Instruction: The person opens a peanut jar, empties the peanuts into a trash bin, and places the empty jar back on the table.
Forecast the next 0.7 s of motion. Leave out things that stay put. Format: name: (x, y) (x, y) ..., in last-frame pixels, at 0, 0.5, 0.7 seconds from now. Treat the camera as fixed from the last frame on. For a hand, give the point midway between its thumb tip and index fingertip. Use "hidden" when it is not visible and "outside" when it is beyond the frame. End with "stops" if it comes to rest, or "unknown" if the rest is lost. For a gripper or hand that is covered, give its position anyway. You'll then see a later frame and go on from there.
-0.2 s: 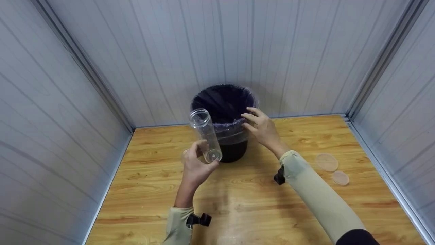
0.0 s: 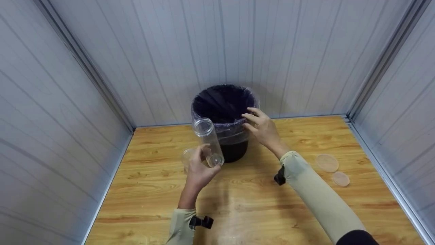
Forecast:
tall clear plastic jar: (209, 142) (213, 155) (213, 158)
left hand: (212, 154) (215, 164) (215, 167)

